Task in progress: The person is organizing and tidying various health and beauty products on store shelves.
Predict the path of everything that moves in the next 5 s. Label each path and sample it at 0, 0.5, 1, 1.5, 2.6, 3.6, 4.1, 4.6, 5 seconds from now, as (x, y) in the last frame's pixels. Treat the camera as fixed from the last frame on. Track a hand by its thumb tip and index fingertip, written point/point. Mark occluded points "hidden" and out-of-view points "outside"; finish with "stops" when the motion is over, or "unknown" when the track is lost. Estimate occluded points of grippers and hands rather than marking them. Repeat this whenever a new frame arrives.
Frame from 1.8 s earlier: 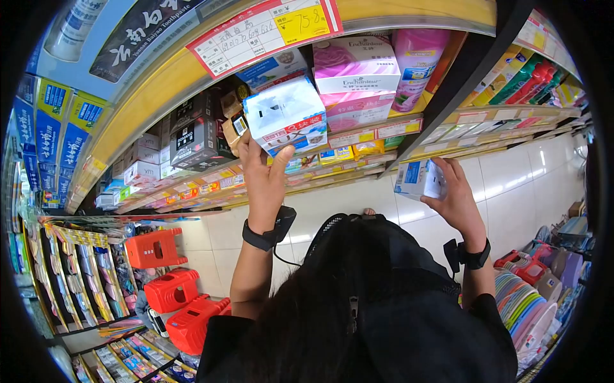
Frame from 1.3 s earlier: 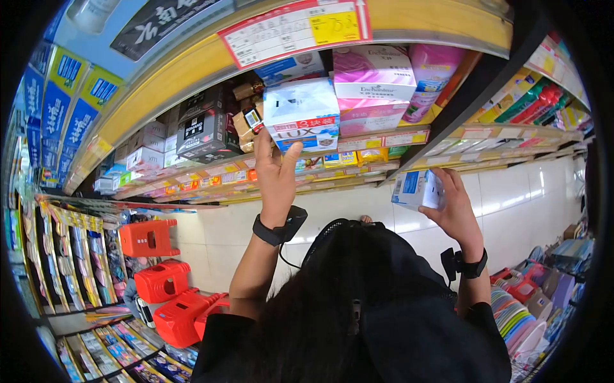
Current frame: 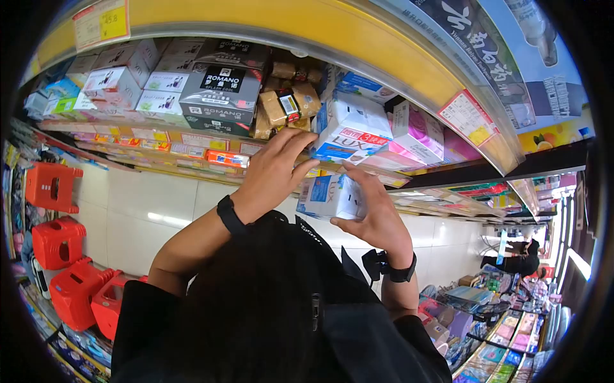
blue and white LUX soap multipack: (351, 129) (349, 148) stops
blue and white LUX soap multipack: (331, 196) (380, 184) (392, 143) (398, 140) (383, 116) (376, 115) (377, 113) (381, 112) (386, 112)
left hand: (313, 162)/(312, 134) (315, 152)/(317, 118) (322, 153)/(321, 106) (367, 174)/(374, 89) (368, 136)/(344, 73) (329, 147)/(331, 92) (323, 152)/(334, 92) (324, 152)/(330, 93) (363, 135)/(333, 85)
right hand: (339, 218)/(350, 169) (390, 223)/(429, 165) (399, 182)/(437, 128) (367, 182)/(429, 124) (401, 139)/(463, 131) (368, 148)/(407, 125) (368, 147)/(407, 127) (373, 150)/(417, 125) (394, 134)/(412, 122)

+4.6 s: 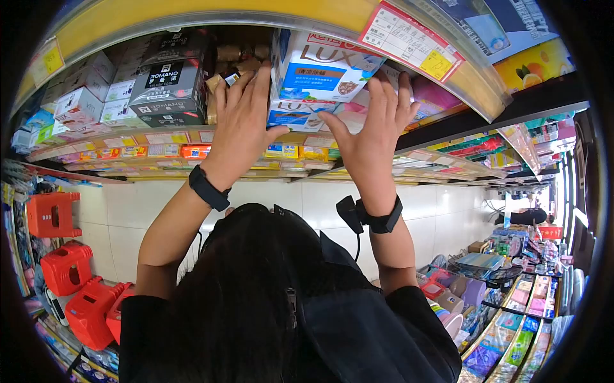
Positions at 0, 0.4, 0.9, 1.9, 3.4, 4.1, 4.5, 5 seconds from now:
gold-wrapped soap bar: (224, 80) (224, 80) (224, 80) (224, 80) (224, 80) (246, 85) (251, 84) (249, 95)
left hand: (280, 125)/(268, 63) (304, 95)/(270, 54) (302, 99)/(270, 57) (298, 112)/(265, 62) (211, 166)/(203, 149) (238, 95)/(242, 67) (238, 102)/(233, 78) (219, 105)/(231, 80)
right hand: (327, 112)/(368, 75) (343, 89)/(363, 74) (344, 82)/(366, 63) (338, 97)/(361, 82) (347, 140)/(352, 128) (266, 203)/(267, 200) (287, 235)/(286, 235) (320, 241)/(322, 240)

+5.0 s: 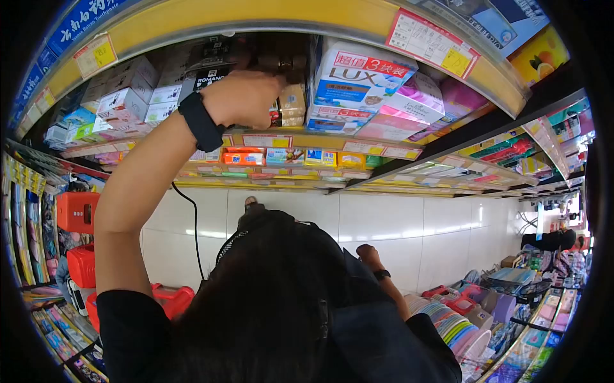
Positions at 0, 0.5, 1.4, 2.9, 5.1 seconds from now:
gold-wrapped soap bar: (290, 101) (288, 101) (274, 100) (285, 103) (284, 203)
gold-wrapped soap bar: (284, 62) (284, 62) hidden hidden (280, 80)
left hand: (262, 109)/(273, 87) (269, 116)/(274, 88) (302, 69)/(309, 43) (260, 121)/(265, 96) (249, 67)/(260, 69)

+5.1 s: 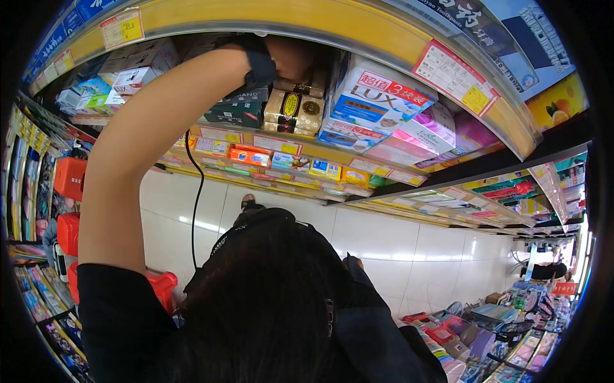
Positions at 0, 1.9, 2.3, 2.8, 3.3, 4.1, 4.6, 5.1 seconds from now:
left hand: (272, 68)/(283, 72) (283, 99)/(290, 83) (277, 104)/(280, 87) (287, 101)/(298, 76) (290, 92)/(299, 65) (319, 143)/(333, 88) (325, 147)/(341, 84) (334, 139)/(322, 79)
right hand: (341, 267)/(344, 263) (306, 201)/(296, 199) (322, 213)/(315, 211) (330, 254)/(330, 246) (333, 264)/(338, 256) (329, 262)/(326, 262) (324, 272)/(322, 275) (328, 265)/(327, 264)

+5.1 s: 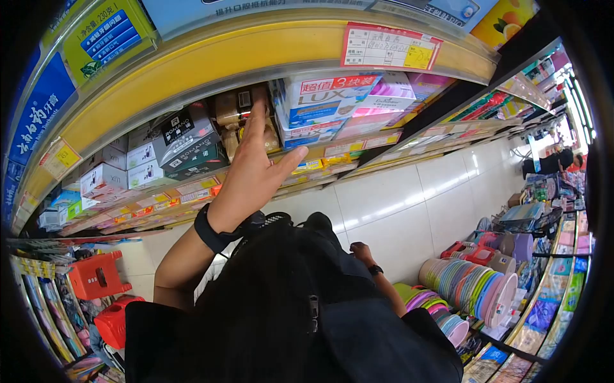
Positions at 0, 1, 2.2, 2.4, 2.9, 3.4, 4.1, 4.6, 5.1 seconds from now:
left hand: (297, 148)/(259, 96) (223, 127)/(164, 114) (134, 114)/(145, 106) (136, 113)/(149, 104) (146, 115)/(158, 102) (139, 126)/(148, 108) (148, 182)/(127, 153) (154, 199)/(134, 171) (154, 201)/(137, 176)
right hand: (349, 244)/(348, 244) (381, 231)/(379, 233) (196, 110)/(204, 105) (194, 114)/(205, 115) (179, 133)/(193, 108) (242, 119)/(229, 96) (236, 158)/(233, 138) (230, 124)/(218, 91) (228, 123)/(217, 88)

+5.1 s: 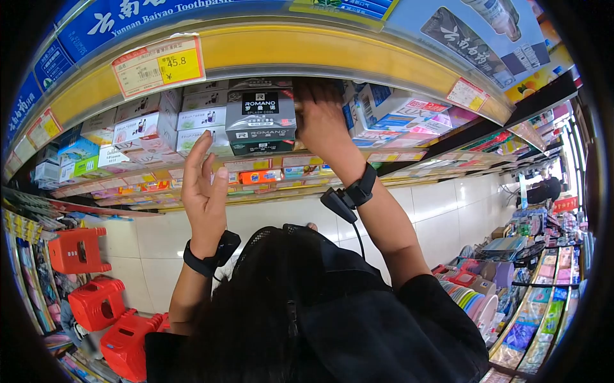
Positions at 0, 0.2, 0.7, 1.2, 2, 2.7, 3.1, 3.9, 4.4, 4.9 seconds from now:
left hand: (222, 167)/(208, 135) (230, 174)/(218, 146) (291, 225)/(293, 209) (246, 234)/(243, 225) (243, 233)/(239, 226) (241, 229)/(235, 225) (249, 231)/(242, 229) (307, 290)/(308, 295) (329, 283)/(330, 289) (339, 277)/(339, 281)
right hand: (300, 111)/(301, 77) (309, 127)/(312, 95) (338, 266)/(339, 265) (321, 293)/(320, 293) (332, 295)/(331, 297) (313, 292)/(313, 290) (357, 258)/(357, 255) (405, 170)/(404, 167) (380, 190)/(379, 189) (367, 191)/(363, 187)

